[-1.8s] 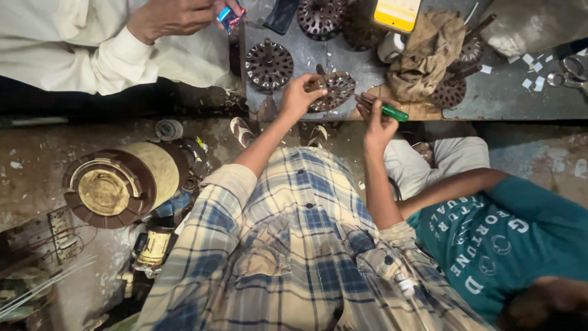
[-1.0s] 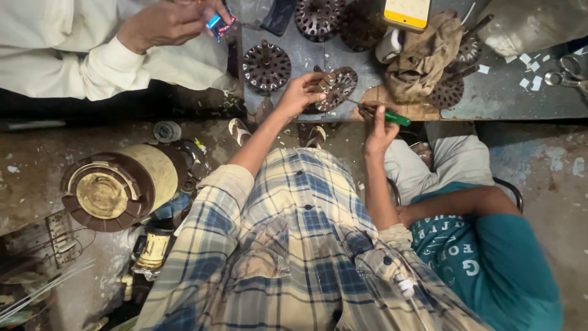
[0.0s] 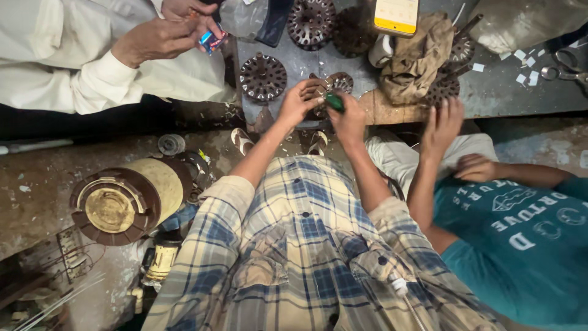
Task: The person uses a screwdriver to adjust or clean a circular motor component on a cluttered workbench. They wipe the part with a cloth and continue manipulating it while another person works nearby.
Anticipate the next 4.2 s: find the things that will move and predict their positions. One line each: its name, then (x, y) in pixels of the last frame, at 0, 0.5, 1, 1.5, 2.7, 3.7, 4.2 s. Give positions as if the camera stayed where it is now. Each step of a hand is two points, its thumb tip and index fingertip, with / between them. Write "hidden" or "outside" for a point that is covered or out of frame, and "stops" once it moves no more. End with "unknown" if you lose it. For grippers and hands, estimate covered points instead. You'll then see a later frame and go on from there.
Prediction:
round slotted metal motor stator: (334, 86) (332, 95) (331, 96) (332, 95) (327, 96) (332, 90) (335, 87)
green-handled screwdriver: (332, 99) (390, 117) (369, 105) (355, 113) (353, 86) (305, 118) hidden
right hand: (330, 108)/(338, 92) (382, 109)/(375, 112) (374, 101)/(372, 96) (358, 112)/(361, 105) (343, 81)/(349, 82) (308, 118)/(307, 102) (322, 122)/(315, 109)

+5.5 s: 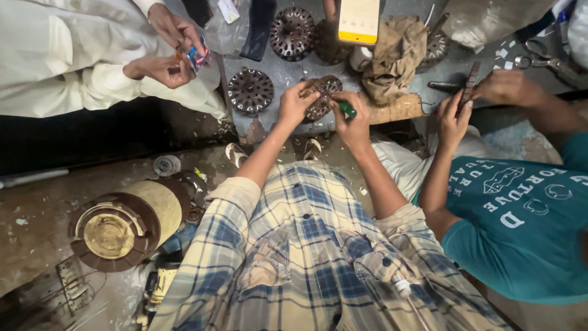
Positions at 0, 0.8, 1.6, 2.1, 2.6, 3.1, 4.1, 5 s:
green-handled screwdriver: (342, 107) hidden hidden (360, 94) hidden hidden (349, 115) (355, 95)
left hand: (318, 95)/(315, 81) (317, 91)/(314, 79) (318, 92)/(315, 80) (317, 93)/(313, 79) (309, 182)/(383, 136) (295, 91)/(358, 117) (317, 96)/(308, 80) (316, 99)/(309, 87)
right hand: (331, 103)/(335, 97) (316, 128)/(310, 115) (323, 124)/(317, 113) (364, 86)/(357, 90) (365, 104)/(358, 97) (356, 107)/(352, 101) (340, 109)/(341, 104) (349, 90)/(350, 92)

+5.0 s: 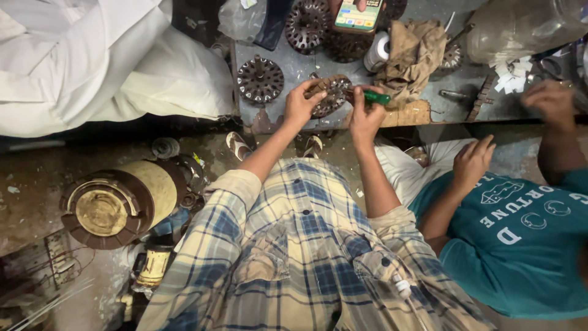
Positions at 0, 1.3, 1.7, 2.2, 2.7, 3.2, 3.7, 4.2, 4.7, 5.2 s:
green-handled screwdriver: (366, 94) (313, 119) (311, 122) (308, 124) (308, 126) (311, 125) (366, 89) (352, 91) (382, 103) (343, 85)
left hand: (325, 94)/(319, 81) (324, 89)/(322, 76) (326, 86)/(324, 75) (328, 85)/(327, 70) (331, 85)/(328, 69) (331, 86)/(329, 72) (330, 90)/(327, 74) (332, 92)/(328, 77) (331, 94)/(327, 80) (330, 91)/(330, 76)
right hand: (360, 88)/(360, 90) (319, 113)/(315, 99) (314, 117)/(313, 102) (316, 120)/(311, 107) (319, 118)/(314, 105) (320, 114)/(318, 102) (355, 86)/(358, 85) (341, 87)/(348, 85) (374, 96)/(375, 95) (341, 91)/(346, 86)

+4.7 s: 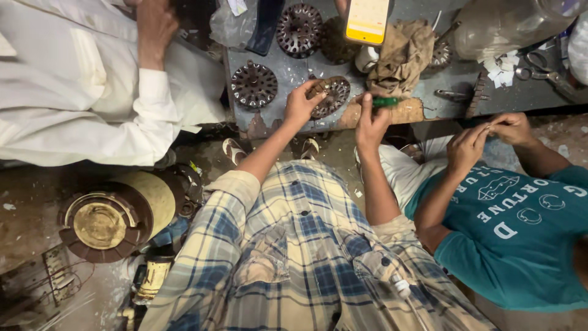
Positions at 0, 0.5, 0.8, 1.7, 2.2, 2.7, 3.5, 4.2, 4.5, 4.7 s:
green-handled screwdriver: (375, 101) (336, 86) (338, 80) (370, 114) (361, 111) (351, 118) (349, 112) (361, 115) stops
right hand: (367, 95)/(368, 94) (334, 92)/(339, 87) (329, 89)/(338, 81) (368, 111)/(370, 109) (361, 108)/(365, 107) (355, 114)/(354, 109) (347, 111)/(350, 108) (368, 115)/(368, 112) stops

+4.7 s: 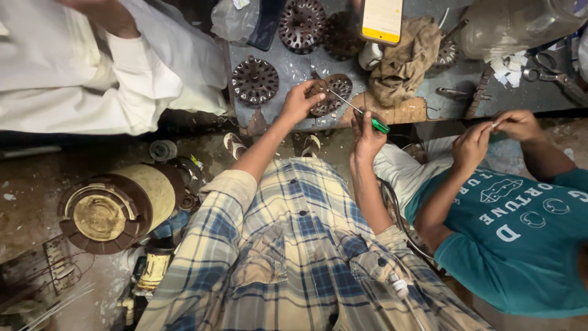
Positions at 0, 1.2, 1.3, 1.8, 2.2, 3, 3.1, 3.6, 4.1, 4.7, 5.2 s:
green-handled screwdriver: (362, 113) (349, 118) (352, 121) (348, 118) (350, 116) (349, 101) (350, 101) hidden hidden hidden hidden
right hand: (369, 114)/(369, 112) (342, 117)/(348, 113) (346, 119)/(352, 116) (351, 126)/(358, 120) (352, 123)/(354, 112) (354, 110)/(352, 101) (354, 107)/(352, 99) (349, 102)/(348, 96) (350, 103)/(348, 97) (348, 98)/(345, 93) (354, 114)/(353, 104)

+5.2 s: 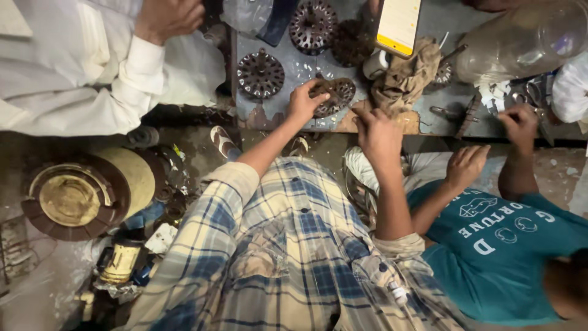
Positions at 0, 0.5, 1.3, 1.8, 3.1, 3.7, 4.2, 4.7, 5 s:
green-handled screwdriver: hidden hidden hidden hidden (349, 117) (346, 115) (346, 102) (336, 93) (341, 99)
right hand: (356, 119)/(356, 109) (356, 112)/(354, 102) (358, 110)/(356, 102) (352, 111)/(348, 101) (351, 129)/(353, 116) (348, 126)/(349, 115) (339, 99)/(345, 96) (331, 92)/(338, 88) (333, 103)/(343, 97)

